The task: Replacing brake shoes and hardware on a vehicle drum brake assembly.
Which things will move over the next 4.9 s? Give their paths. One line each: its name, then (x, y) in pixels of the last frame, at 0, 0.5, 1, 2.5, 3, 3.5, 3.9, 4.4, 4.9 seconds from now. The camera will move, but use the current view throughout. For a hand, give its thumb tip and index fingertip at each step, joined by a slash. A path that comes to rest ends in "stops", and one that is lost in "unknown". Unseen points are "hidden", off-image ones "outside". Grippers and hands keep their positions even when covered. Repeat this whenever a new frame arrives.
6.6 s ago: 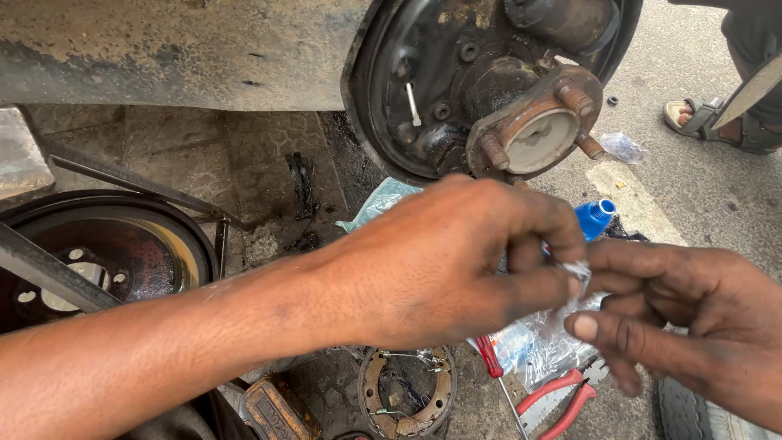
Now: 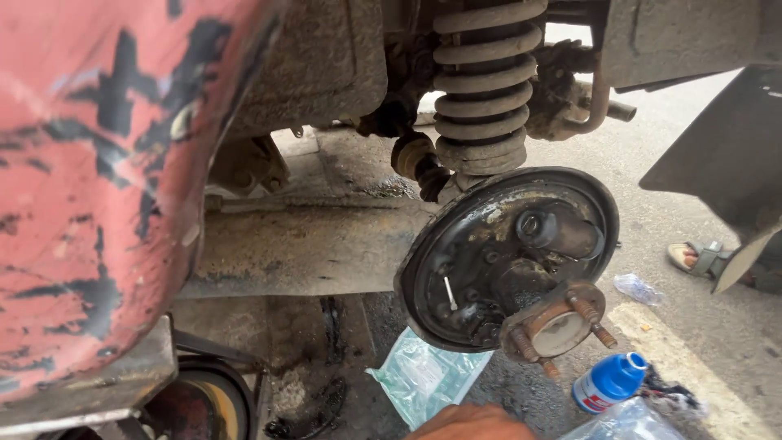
white cotton waste rag: hidden hidden (583, 439) (571, 404) (591, 400) (616, 412) (653, 331) (583, 347) (543, 335)

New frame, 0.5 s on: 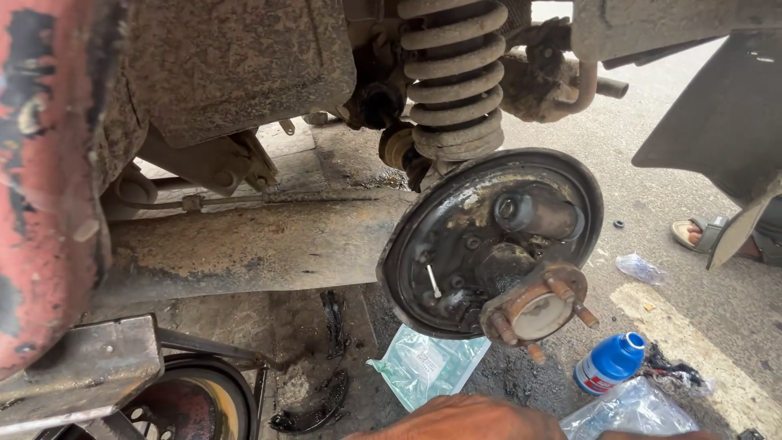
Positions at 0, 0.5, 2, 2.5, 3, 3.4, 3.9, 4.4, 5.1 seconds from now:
white cotton waste rag: hidden (605, 427) (575, 389) (596, 384) (627, 396) (661, 313) (586, 332) (541, 321) (545, 404)
rusty wheel hub with studs: (538, 309) (538, 309) (538, 309) (538, 309) (538, 309) hidden hidden hidden (563, 309)
left hand: (572, 384)/(566, 390) (560, 416)/(557, 407) (565, 390)/(572, 375) (567, 393)/(573, 388) (564, 365)/(541, 405) (588, 347)/(574, 289) (560, 334)/(577, 294) (518, 280)/(519, 298) (566, 368)/(528, 379)

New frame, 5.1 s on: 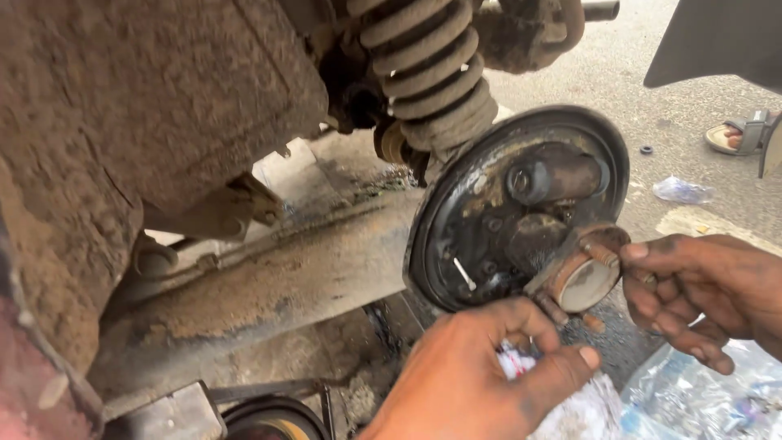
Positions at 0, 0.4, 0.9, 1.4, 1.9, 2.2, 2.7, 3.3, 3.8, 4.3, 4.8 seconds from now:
white cotton waste rag: (574, 403) (563, 408) (553, 418) hidden hidden hidden hidden (532, 411) (527, 406) (535, 415) (539, 414)
rusty wheel hub with studs: (584, 277) (587, 266) (601, 275) (600, 280) (598, 268) (603, 271) (584, 274) (574, 277) (568, 275) (575, 283) (577, 275)
left hand: (585, 359)/(552, 376) (605, 405)/(563, 414) outside/(580, 425) (569, 411)/(580, 406) (564, 439)/(581, 416) (564, 428)/(574, 407) (569, 421)/(566, 407) (596, 423)/(566, 363) (601, 426)/(577, 336) (588, 420)/(559, 333) (555, 426)/(568, 325)
right hand: (629, 246)/(658, 308) (604, 280)/(680, 296) (583, 313)/(664, 252) (637, 236)/(678, 292) (612, 265)/(671, 274) (638, 233)/(686, 283) (617, 238)/(673, 286) (603, 254)/(668, 305) (605, 248)/(662, 293) (598, 264)/(658, 300) (613, 258)/(653, 284)

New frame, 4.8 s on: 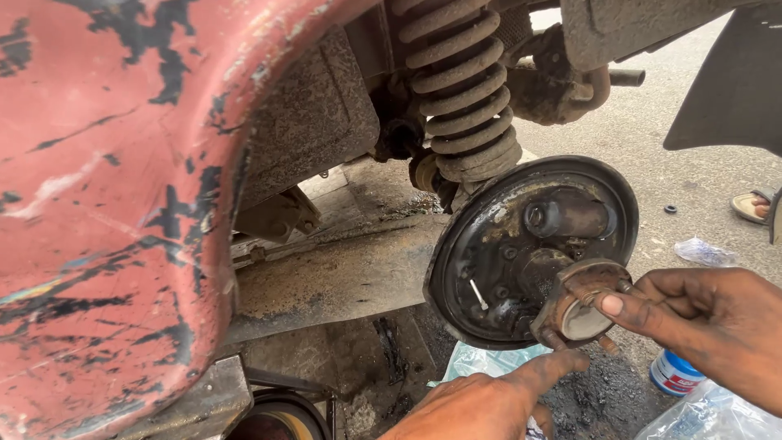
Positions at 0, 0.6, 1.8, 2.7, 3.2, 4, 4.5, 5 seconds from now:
white cotton waste rag: (534, 429) (535, 425) (536, 429) hidden hidden hidden hidden (556, 407)
left hand: (548, 439)/(568, 354) (584, 437)/(570, 328) (547, 433)/(565, 339) (557, 432)/(571, 351) (557, 427)/(571, 346) (563, 426)/(594, 360) (551, 413)/(570, 348) (541, 387)/(542, 346)
right hand: (615, 303)/(647, 333) (635, 293)/(646, 337) (633, 296)/(649, 340) (635, 291)/(653, 332) (644, 294)/(657, 335) (644, 285)/(655, 326) (640, 288)/(654, 331) (637, 300)/(648, 342)

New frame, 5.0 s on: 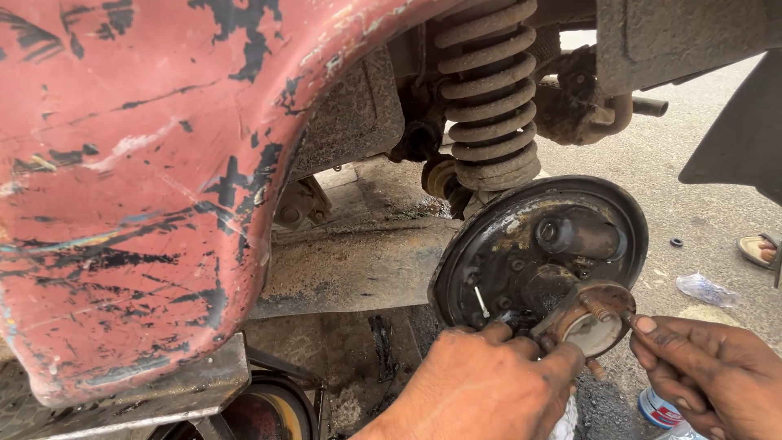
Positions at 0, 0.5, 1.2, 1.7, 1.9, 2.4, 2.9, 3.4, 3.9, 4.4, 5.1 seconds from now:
white cotton waste rag: (565, 418) hidden hidden hidden hidden hidden outside outside outside hidden hidden
rusty wheel hub with studs: (590, 325) (595, 319) (590, 314) (592, 314) (583, 310) (582, 306) (576, 313) (575, 314) (587, 295) (590, 306) (604, 304)
left hand: (552, 396)/(556, 356) (553, 433)/(566, 351) (546, 416)/(551, 336) (541, 426)/(547, 336) (542, 414)/(541, 326) (553, 403)/(535, 326) (555, 406)/(532, 355) (545, 428)/(547, 359) outside/(555, 328) outside/(548, 339) outside/(556, 342)
right hand: (646, 320)/(652, 364) (652, 317)/(655, 350) (665, 312)/(668, 352) (659, 301)/(663, 343) (659, 314)/(662, 360) (651, 315)/(658, 364) (628, 315)/(620, 363) (632, 313)/(629, 353) (662, 294)/(648, 330) (678, 308)/(664, 332) (706, 304)/(685, 326)

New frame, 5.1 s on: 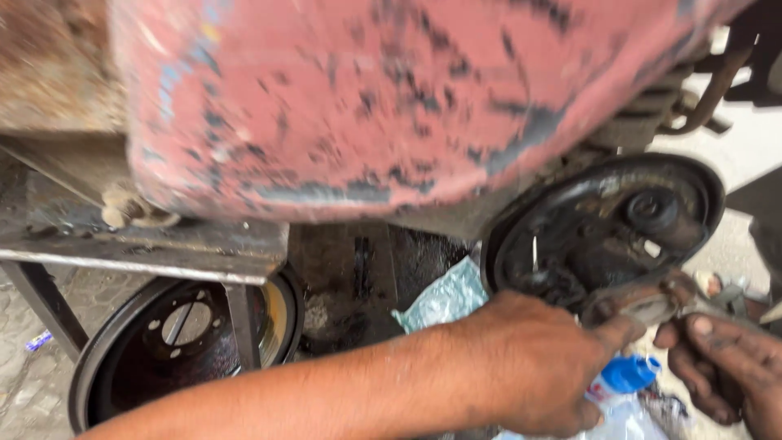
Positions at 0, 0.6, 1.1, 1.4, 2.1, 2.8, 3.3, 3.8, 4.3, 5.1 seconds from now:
white cotton waste rag: hidden hidden hidden (549, 426) (539, 425) (440, 385) (463, 408) (487, 432) outside outside
rusty wheel hub with studs: (638, 306) (622, 292) (600, 293) (589, 292) (594, 291) (602, 267) (636, 263) (652, 266) (599, 250) (538, 192)
left hand: (587, 423)/(624, 328) (584, 410)/(615, 306) (594, 411)/(625, 304) (594, 411)/(621, 307) (586, 409)/(618, 305) (575, 397)/(618, 305) (525, 372)/(614, 302) (572, 402)/(638, 302) (529, 388)/(580, 319) outside
right hand: (707, 330)/(674, 344) (689, 316)/(651, 337) (678, 312)/(654, 336) (655, 340)/(654, 352) (671, 340)/(678, 323) outside/(733, 372) outside/(731, 333) outside/(748, 376) outside outside

